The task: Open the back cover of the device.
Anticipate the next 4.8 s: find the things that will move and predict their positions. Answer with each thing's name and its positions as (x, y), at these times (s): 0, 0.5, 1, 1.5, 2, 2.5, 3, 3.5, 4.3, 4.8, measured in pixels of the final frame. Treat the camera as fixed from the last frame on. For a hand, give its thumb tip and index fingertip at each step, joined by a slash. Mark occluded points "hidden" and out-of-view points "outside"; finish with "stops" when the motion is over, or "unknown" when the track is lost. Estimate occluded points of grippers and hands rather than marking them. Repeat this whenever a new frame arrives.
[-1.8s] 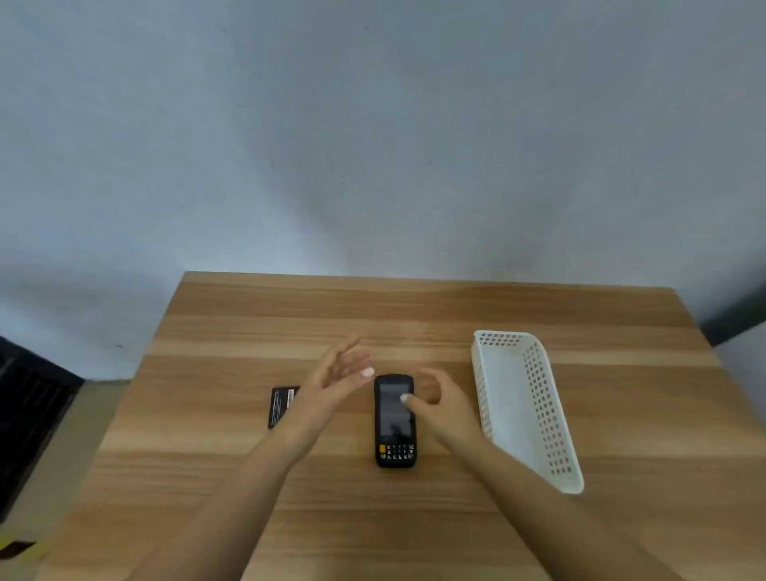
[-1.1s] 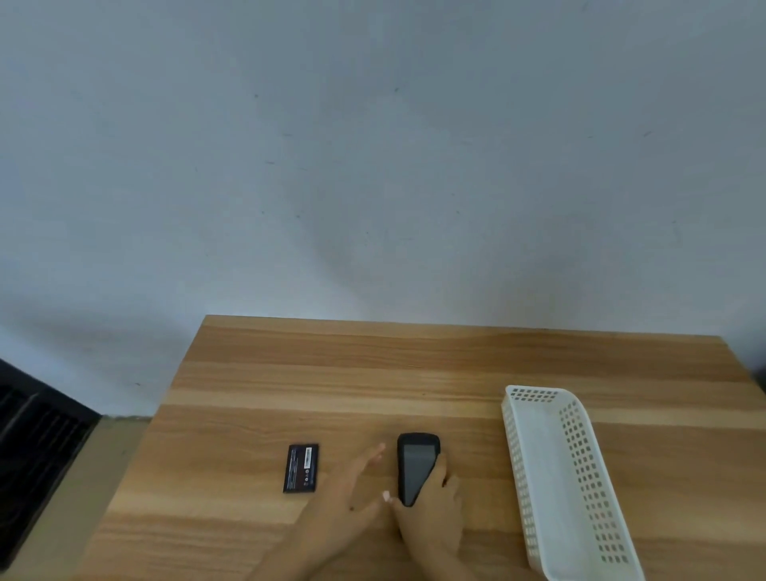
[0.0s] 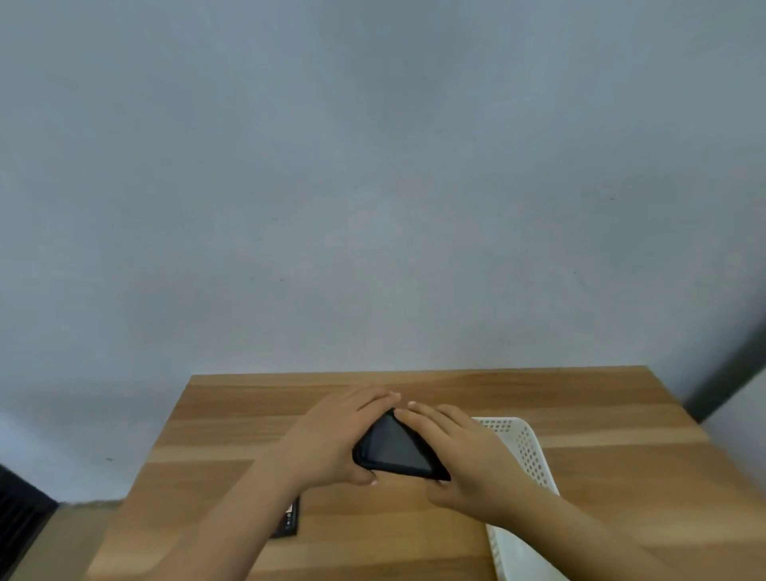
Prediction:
black handheld scanner: (410, 449) (409, 411) (406, 406) (408, 406) (419, 426) (417, 435) (422, 449) (419, 452) (420, 442) (420, 439)
black back cover: hidden hidden hidden (426, 420) (438, 428) (436, 431) (445, 448) (439, 453) (435, 440) (435, 437)
left hand: (384, 474)/(406, 388) (371, 456)/(384, 369) (371, 451)/(374, 368) (367, 380)/(370, 368) (396, 465)/(375, 365) (395, 484)/(387, 390) (402, 498)/(392, 395) (406, 498)/(397, 396) (403, 490)/(399, 396) (403, 486)/(400, 389)
right hand: (425, 477)/(396, 407) (446, 448)/(435, 364) (453, 446)/(445, 360) (467, 381)/(425, 396) (448, 421)/(444, 388) (449, 486)/(444, 389) (438, 503)/(414, 408) (428, 494)/(384, 413) (395, 469)/(412, 412) (393, 467)/(403, 408)

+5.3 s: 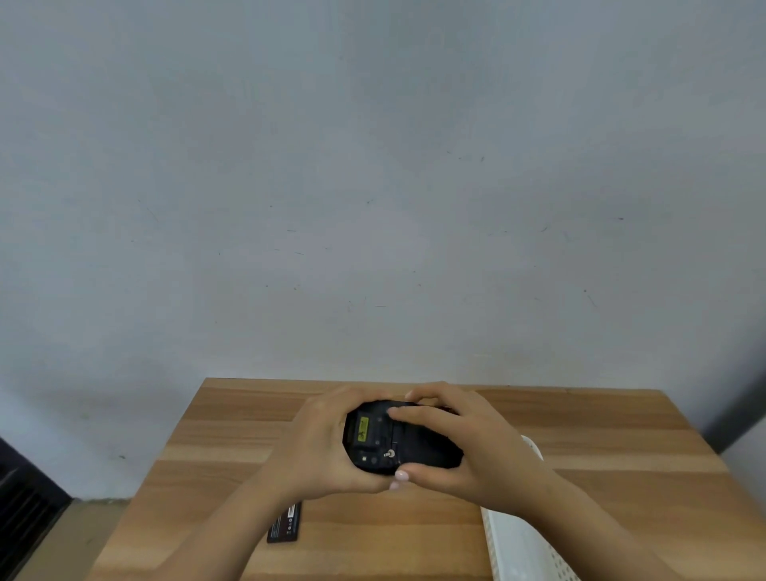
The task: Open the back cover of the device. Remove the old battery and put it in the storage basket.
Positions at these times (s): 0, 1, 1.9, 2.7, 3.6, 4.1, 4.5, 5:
black handheld scanner: (414, 440) (413, 456) (345, 451) (333, 471) (360, 434) (377, 402) (374, 410) (383, 423)
black back cover: (431, 446) (431, 461) (462, 452) (426, 532) stops
old black battery with red label: hidden hidden (368, 413) (344, 428) (320, 405) (368, 384) (367, 395) hidden
left hand: (399, 484)/(402, 396) (390, 495)/(407, 410) (324, 509)/(329, 427) (322, 522)/(315, 444) (345, 490)/(338, 406) (364, 455)/(356, 372) (360, 464)/(352, 379) (370, 476)/(361, 389)
right hand: (396, 475)/(386, 412) (413, 498)/(391, 432) (472, 434)/(448, 431) (429, 517)/(440, 529) (411, 435)/(404, 419) (423, 418)/(424, 393) (412, 436)/(419, 394) (404, 421)/(414, 380)

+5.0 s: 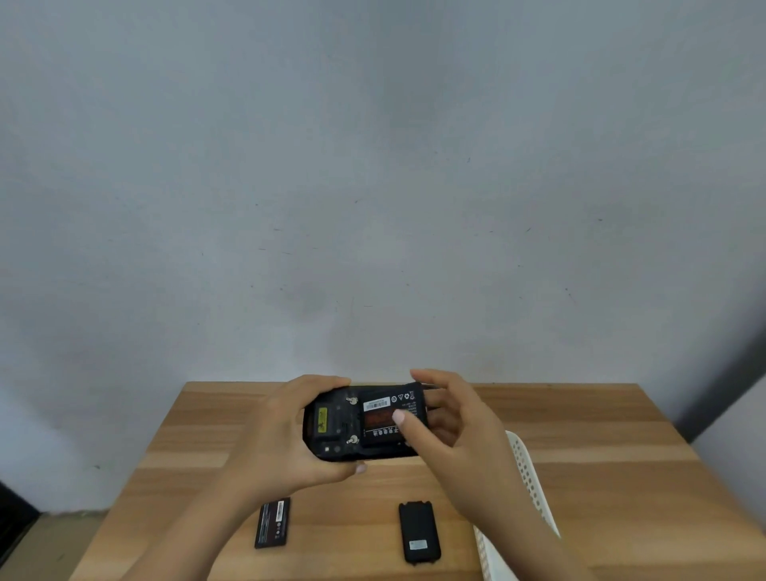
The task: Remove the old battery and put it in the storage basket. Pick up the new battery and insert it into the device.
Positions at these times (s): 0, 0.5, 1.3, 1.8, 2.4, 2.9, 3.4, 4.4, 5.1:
black handheld scanner: (377, 422) (383, 428) (412, 456) (387, 465) (289, 473) (115, 486) (52, 525) (267, 411) (452, 404)
old black battery with red label: (393, 414) (460, 412) (501, 512) (497, 519) (499, 523) stops
new black battery with barcode label: (273, 522) (273, 522) (273, 522) (273, 522) (273, 522) (273, 522) (268, 516) (383, 388) (541, 372)
left hand: (365, 475)/(354, 388) (371, 485)/(360, 395) (409, 511)/(393, 423) (386, 516)/(362, 436) (287, 528)/(265, 446) (109, 536)/(89, 464) (43, 579)/(18, 506) (260, 466)/(248, 388) (441, 457)/(432, 369)
right hand: (398, 418)/(408, 378) (478, 412)/(469, 404) (506, 517)/(511, 508) (478, 536)/(498, 528) (467, 470)/(471, 466) (289, 490)/(291, 488) (242, 530)/(281, 500) (363, 407)/(393, 364) (522, 409)/(552, 342)

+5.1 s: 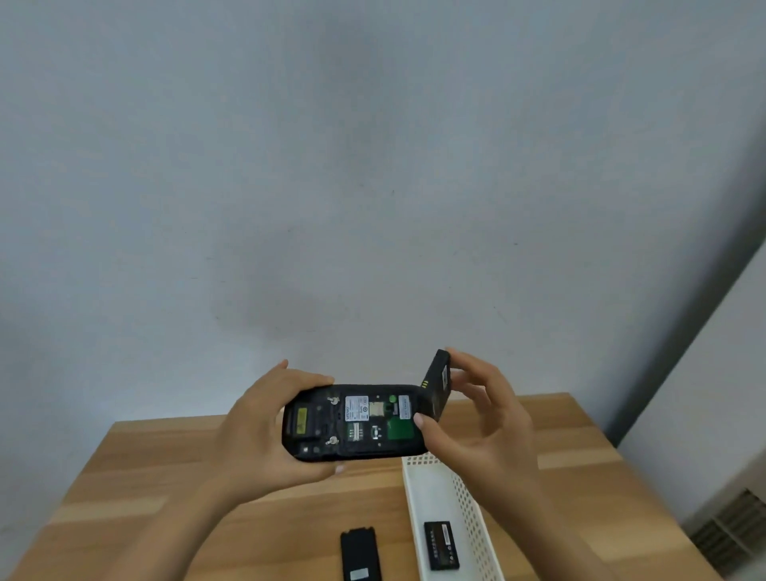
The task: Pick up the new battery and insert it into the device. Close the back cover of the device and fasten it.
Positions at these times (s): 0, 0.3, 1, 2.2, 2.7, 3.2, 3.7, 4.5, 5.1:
black handheld scanner: (359, 422) (353, 429) (320, 431) (327, 451) (321, 447) (327, 445) (308, 451) (211, 479) (224, 459)
black back cover: (360, 558) (360, 558) (360, 558) (360, 558) (360, 558) (360, 558) (360, 558) (355, 556) (350, 490)
new black battery with barcode label: (436, 385) (422, 395) (393, 386) (353, 446) (347, 442) (351, 442) (333, 448) (239, 474) (248, 455)
left hand: (347, 475)/(341, 389) (342, 484)/(334, 394) (305, 486)/(301, 394) (307, 503)/(307, 410) (299, 506)/(295, 411) (307, 505)/(302, 408) (292, 508)/(283, 416) (203, 533)/(186, 455) (217, 520)/(201, 438)
right hand: (419, 421)/(442, 356) (403, 428)/(432, 363) (357, 412)/(384, 359) (335, 477)/(316, 412) (389, 433)/(377, 404) (381, 433)/(382, 404) (328, 432)/(334, 400) (323, 570)/(365, 554) (339, 486)/(337, 483)

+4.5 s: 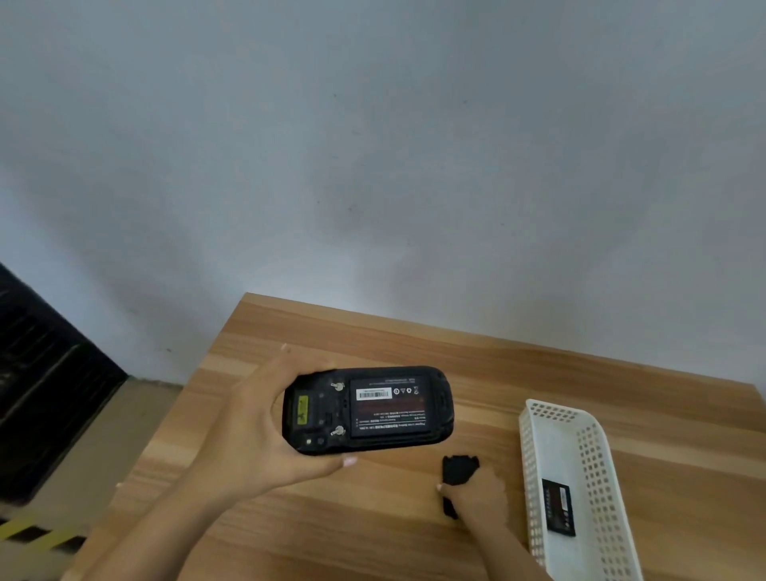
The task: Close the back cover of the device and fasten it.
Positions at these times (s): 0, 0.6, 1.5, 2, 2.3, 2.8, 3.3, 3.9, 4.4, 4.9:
black handheld scanner: (367, 410) (387, 396) (511, 430) (515, 420) (527, 417) (533, 423) (524, 421) (545, 444) (583, 353) (588, 350)
black back cover: (461, 484) (480, 435) (703, 463) (633, 457) (623, 455) (609, 459) (593, 454) (621, 489) (644, 414) (660, 418)
new black battery with barcode label: (390, 406) (408, 393) (542, 435) hidden hidden hidden hidden hidden hidden hidden
left hand: (358, 467)/(341, 375) (378, 463)/(362, 364) (485, 502)/(481, 377) (488, 489)/(488, 361) (496, 490)/(501, 357) (498, 486)/(505, 356) (491, 498)/(499, 368) (501, 506)/(525, 375) (571, 470)/(538, 244) (575, 496)/(573, 247)
right hand: (429, 487)/(469, 485) (470, 427)/(464, 422) (590, 489)/(689, 308) (543, 477)/(629, 289) (536, 475)/(605, 288) (535, 496)/(562, 321) (600, 401)/(586, 351) (570, 417)/(551, 385) (602, 325)/(574, 315) (600, 335)/(679, 246)

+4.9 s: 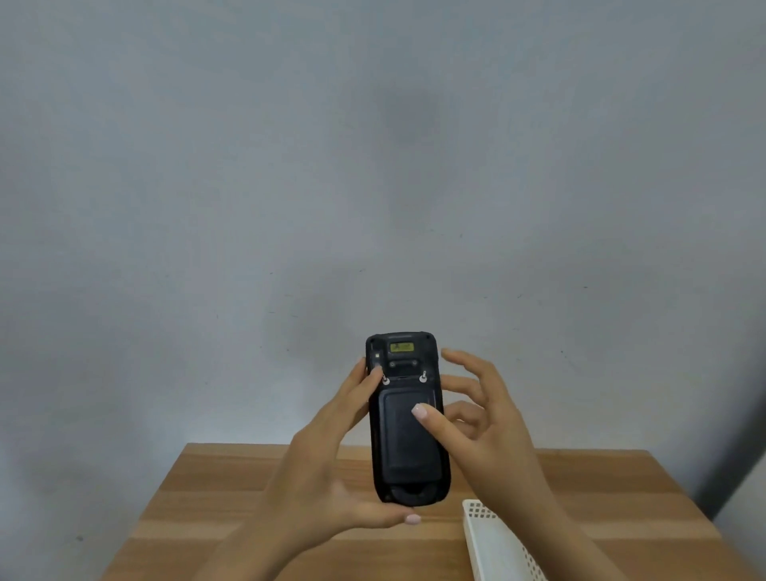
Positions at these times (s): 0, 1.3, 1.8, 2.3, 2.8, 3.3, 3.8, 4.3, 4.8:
black handheld scanner: (408, 418) (404, 432) (401, 432) (400, 429) (399, 428) (399, 429) (397, 425) (398, 432) (393, 475)
black back cover: (410, 437) (404, 452) (401, 452) (400, 449) (399, 448) (399, 448) (397, 443) (399, 449) hidden
left hand: (422, 519)/(383, 363) (414, 541)/(393, 377) (407, 554)/(391, 391) (404, 549)/(393, 380) (400, 542)/(371, 421) (401, 545)/(390, 385) (401, 544)/(378, 383) (406, 534)/(392, 396) (385, 477)/(370, 429)
right hand: (415, 409)/(439, 355) (416, 427)/(441, 384) (411, 430)/(436, 375) (411, 425)/(437, 371) (408, 422)/(436, 370) (413, 424)/(437, 367) (413, 419)/(423, 390) (409, 421)/(438, 382) (383, 508)/(398, 441)

